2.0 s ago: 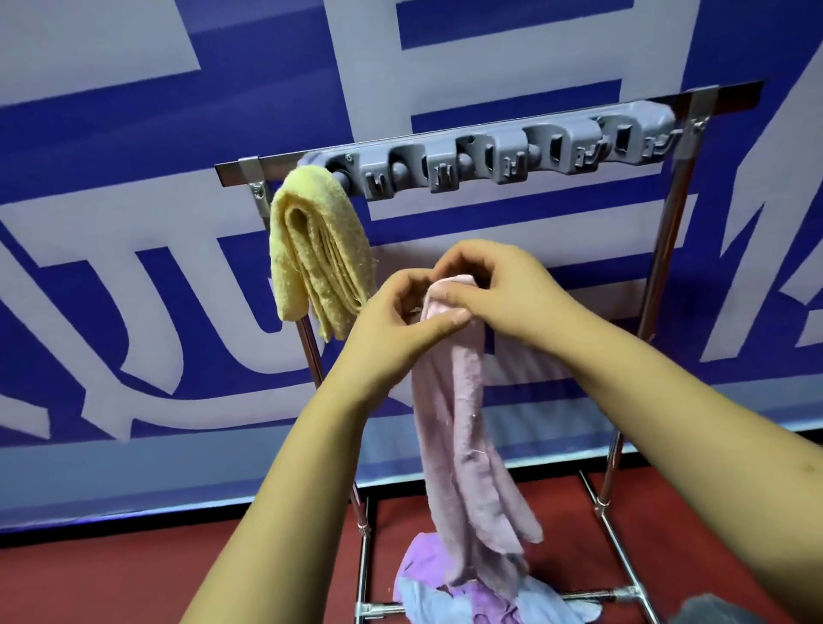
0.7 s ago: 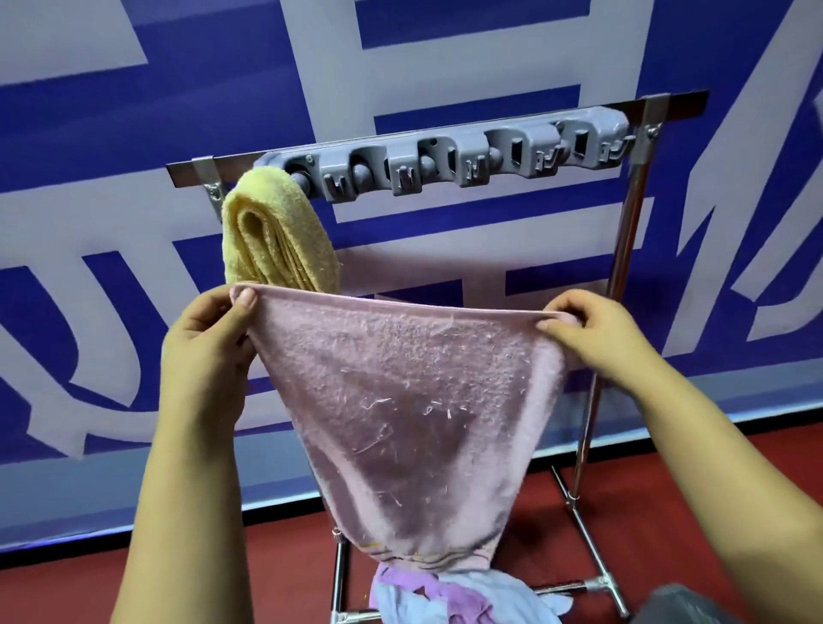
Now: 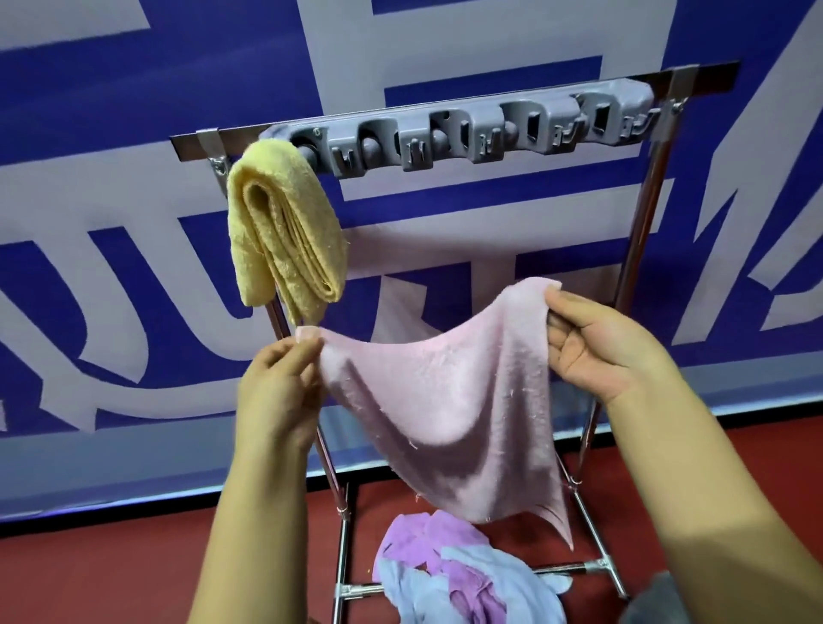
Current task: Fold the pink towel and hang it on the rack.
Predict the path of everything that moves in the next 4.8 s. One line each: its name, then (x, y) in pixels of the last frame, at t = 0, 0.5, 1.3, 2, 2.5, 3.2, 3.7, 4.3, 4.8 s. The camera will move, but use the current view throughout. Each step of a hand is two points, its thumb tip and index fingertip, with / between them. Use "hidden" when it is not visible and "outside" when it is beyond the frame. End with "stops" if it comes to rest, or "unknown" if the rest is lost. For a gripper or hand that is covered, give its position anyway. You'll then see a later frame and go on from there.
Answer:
pink striped towel: (457, 405) (460, 467) (453, 450) (476, 419) (444, 386) (442, 438) (439, 432) (472, 443) (446, 468)
left hand: (315, 336)/(317, 338) (441, 319)/(440, 332) (413, 313)/(440, 331) (410, 394)/(403, 352) (333, 281)/(326, 243) (358, 323)/(346, 343) (386, 363)/(372, 354) (405, 407)/(443, 399) (429, 385)/(435, 374)
right hand: (540, 292)/(522, 288) (445, 318)/(428, 318) (451, 315)/(436, 315) (511, 254)/(486, 263) (522, 234)/(509, 234) (490, 306)/(485, 327) (489, 299)/(473, 314) (471, 292)/(462, 306) (441, 342)/(454, 334)

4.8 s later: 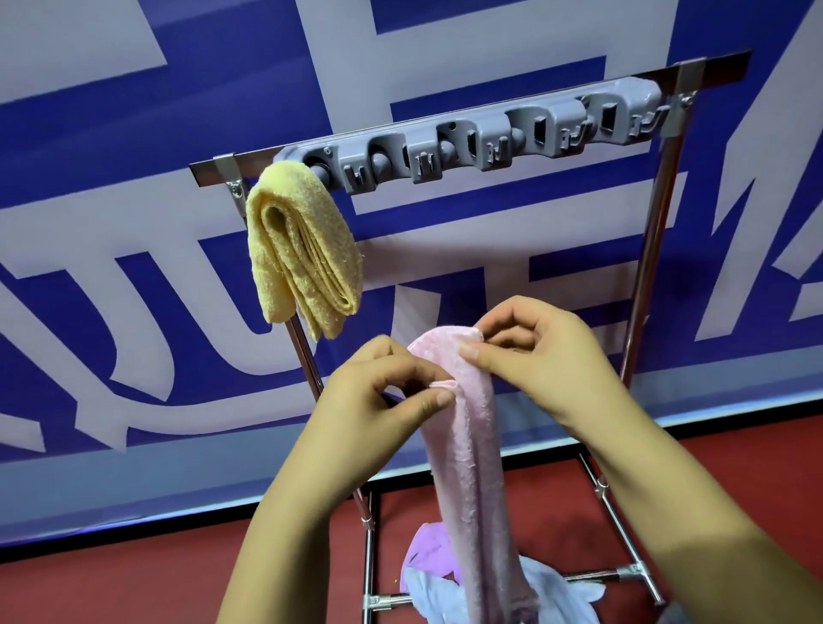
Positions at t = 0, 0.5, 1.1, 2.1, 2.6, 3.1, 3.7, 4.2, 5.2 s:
pink striped towel: (472, 476) (449, 491) (476, 492) (460, 461) (459, 452) (470, 452) (452, 426) (449, 397) (430, 388)
left hand: (451, 394)/(456, 382) (451, 366)/(451, 360) (466, 382)/(435, 362) (418, 334)/(378, 330) (412, 325)/(393, 284) (472, 328)/(451, 295) (458, 266)/(450, 246) (435, 241)/(429, 227) (385, 207)/(381, 194)
right hand: (460, 350)/(473, 342) (451, 369)/(452, 354) (463, 374)/(448, 374) (473, 318)/(475, 308) (464, 312)/(481, 300) (452, 303)/(449, 303) (492, 433)/(489, 413) (499, 427)/(483, 424) (478, 413)/(488, 410)

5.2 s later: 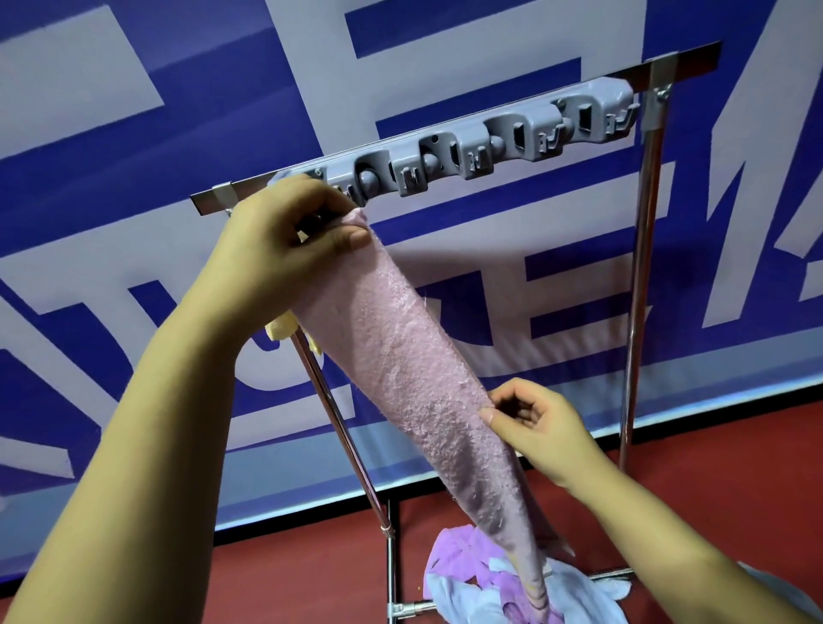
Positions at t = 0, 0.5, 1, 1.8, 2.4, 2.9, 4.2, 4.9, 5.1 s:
pink striped towel: (424, 392) (421, 413) (444, 463) (466, 462) (461, 479) (475, 456) (458, 436) (429, 419) (427, 432)
left hand: (366, 225)/(362, 213) (370, 235)/(363, 227) (418, 309)/(408, 298) (427, 404)/(423, 381) (406, 377)/(401, 354) (435, 412)/(390, 332) (421, 376)/(371, 297) (378, 308)/(344, 258) (373, 316)/(333, 267)
right hand: (476, 414)/(485, 411) (487, 453)/(442, 453) (460, 449)/(444, 436) (471, 390)/(448, 371) (473, 377)/(452, 352) (488, 341)/(468, 325) (473, 289)/(453, 265) (415, 310)/(399, 275) (408, 295)/(392, 262)

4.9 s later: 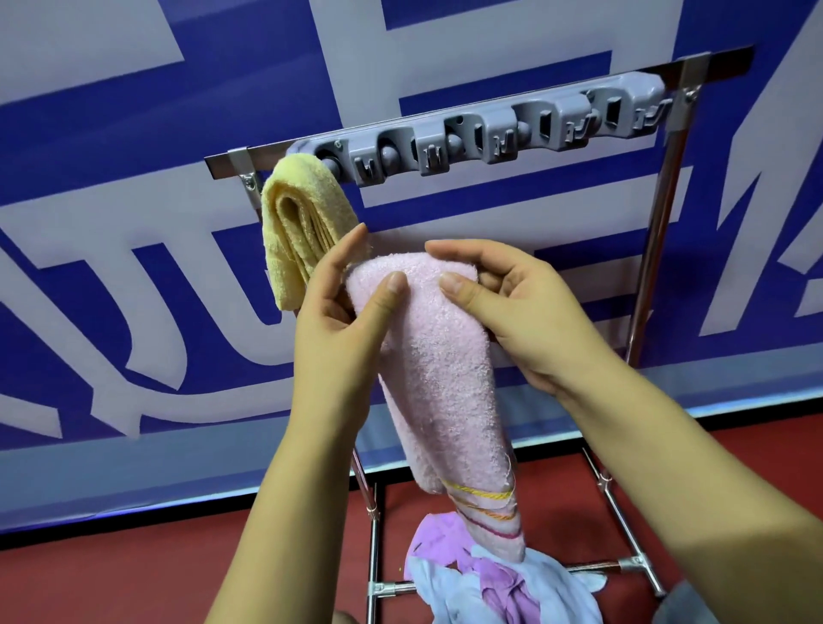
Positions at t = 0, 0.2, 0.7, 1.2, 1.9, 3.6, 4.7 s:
pink striped towel: (444, 392) (440, 405) (429, 377) (453, 365) (465, 357) (355, 205) (377, 176)
left hand: (401, 278)/(368, 226) (394, 286)/(355, 236) (401, 273)/(361, 209) (407, 252)/(370, 197) (421, 245)/(425, 227) (368, 135)/(309, 149) (356, 168)/(379, 143)
right hand: (437, 284)/(425, 247) (432, 268)/(419, 233) (448, 267)/(431, 203) (471, 232)/(479, 168) (485, 234)/(483, 181) (299, 93)/(303, 100) (474, 75)/(471, 76)

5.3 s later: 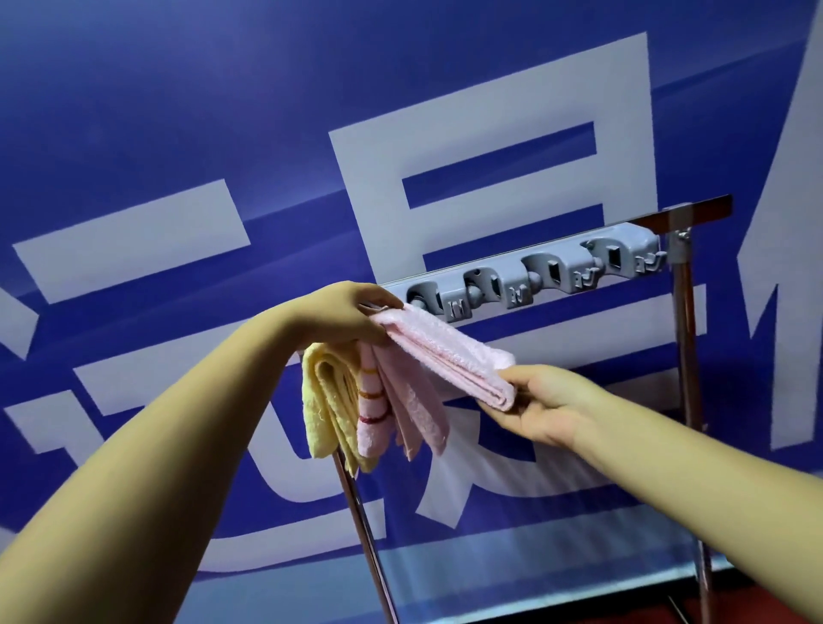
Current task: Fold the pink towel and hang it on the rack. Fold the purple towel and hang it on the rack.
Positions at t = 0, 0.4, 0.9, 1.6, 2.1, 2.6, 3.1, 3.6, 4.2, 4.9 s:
pink striped towel: (418, 367) (417, 376) (411, 359) hidden hidden hidden hidden (405, 348) stops
purple towel: outside outside outside outside outside outside outside outside (532, 595) (558, 580)
left hand: (388, 338)/(408, 308) (413, 331)/(423, 316) (442, 398)/(411, 358) outside outside outside outside (532, 621)/(524, 570) (483, 421)/(479, 433) (464, 461)/(470, 441)
right hand: (488, 381)/(478, 374) (466, 416)/(451, 408) (437, 392)/(426, 360) outside outside outside outside (512, 585)/(522, 594) (496, 443)/(485, 418) (504, 430)/(506, 444)

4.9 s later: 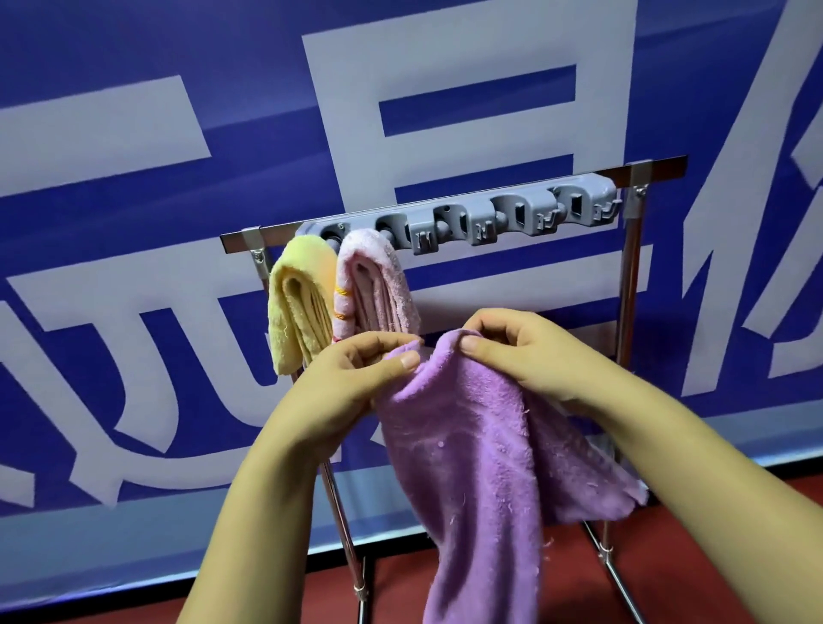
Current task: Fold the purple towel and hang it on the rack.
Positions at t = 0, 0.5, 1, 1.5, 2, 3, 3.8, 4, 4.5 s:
purple towel: (489, 470) (461, 431) (444, 410) (469, 419) (479, 446) (460, 496) (484, 474) (481, 469) (453, 420)
left hand: (417, 363)/(425, 351) (337, 272)/(345, 286) (286, 251)/(298, 266) (275, 301)/(294, 302) (372, 340)/(386, 337) (438, 353)/(457, 362) (466, 453)/(452, 415) (449, 473)/(439, 465) (333, 353)/(334, 353)
right hand: (456, 342)/(457, 354) (504, 390)/(498, 379) (585, 298)/(579, 299) (594, 265)/(588, 274) (522, 327)/(517, 327) (444, 370)/(441, 355) (481, 338)/(467, 341) (492, 331)/(478, 334) (510, 291)/(501, 296)

